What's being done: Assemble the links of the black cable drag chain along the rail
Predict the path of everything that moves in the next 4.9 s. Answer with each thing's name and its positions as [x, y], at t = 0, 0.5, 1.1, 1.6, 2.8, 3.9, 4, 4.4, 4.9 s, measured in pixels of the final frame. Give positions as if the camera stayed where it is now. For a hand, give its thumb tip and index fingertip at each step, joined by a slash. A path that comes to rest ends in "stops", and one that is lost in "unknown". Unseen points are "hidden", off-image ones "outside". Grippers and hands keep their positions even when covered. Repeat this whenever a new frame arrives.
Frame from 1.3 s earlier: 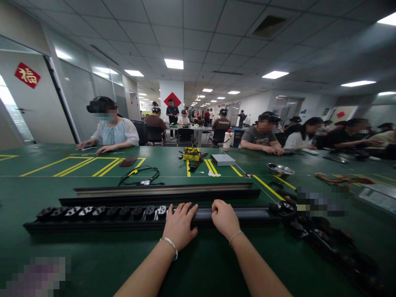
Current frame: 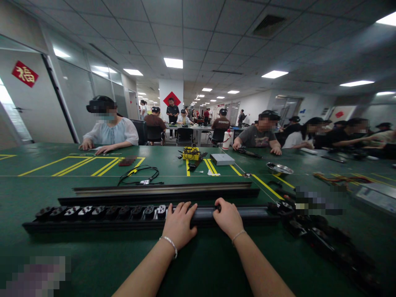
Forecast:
black drag chain link: [218, 207] [221, 207] [222, 208] [222, 209] [223, 208] [227, 209] stops
right hand: [219, 211]/[215, 207] [220, 211]/[219, 205] [220, 211]/[219, 206] [221, 210]/[220, 206] [223, 211]/[220, 208] [225, 211]/[224, 206] [226, 210]/[224, 206] stops

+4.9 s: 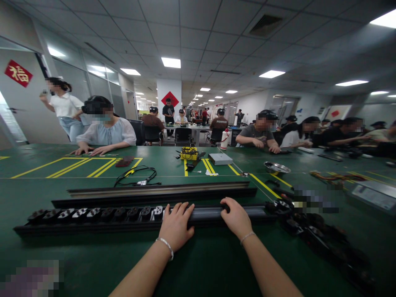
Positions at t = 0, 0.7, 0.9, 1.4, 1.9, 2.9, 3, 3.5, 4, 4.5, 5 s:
right hand: [227, 211]/[221, 204] [228, 211]/[223, 211] [229, 211]/[223, 210] [227, 209]/[223, 204] [227, 209]/[226, 202] [229, 209]/[226, 206] [229, 209]/[226, 205] [230, 209]/[227, 205] [231, 208]/[228, 205] stops

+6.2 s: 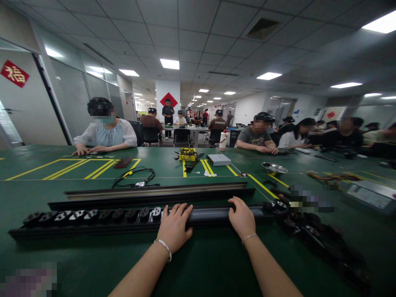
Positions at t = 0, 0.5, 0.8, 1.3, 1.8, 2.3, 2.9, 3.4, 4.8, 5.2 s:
black drag chain link: [233, 206] [234, 207] [234, 206] [235, 206] [237, 207] [238, 206] [239, 207] [242, 207] stops
right hand: [233, 209]/[229, 202] [235, 210]/[231, 202] [235, 209]/[231, 202] [236, 209]/[232, 203] [237, 209]/[234, 200] [237, 208]/[235, 202] [239, 208]/[236, 203] [241, 209]/[239, 200] [241, 208]/[239, 205] [242, 208]/[240, 204]

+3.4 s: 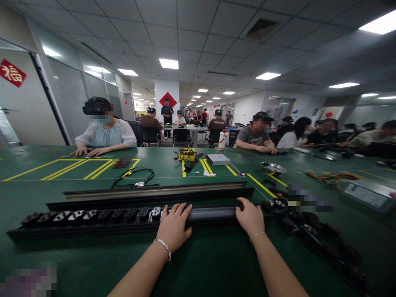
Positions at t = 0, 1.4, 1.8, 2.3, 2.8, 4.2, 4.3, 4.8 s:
black drag chain link: [241, 206] [242, 206] [242, 206] [243, 206] [244, 208] [246, 209] stops

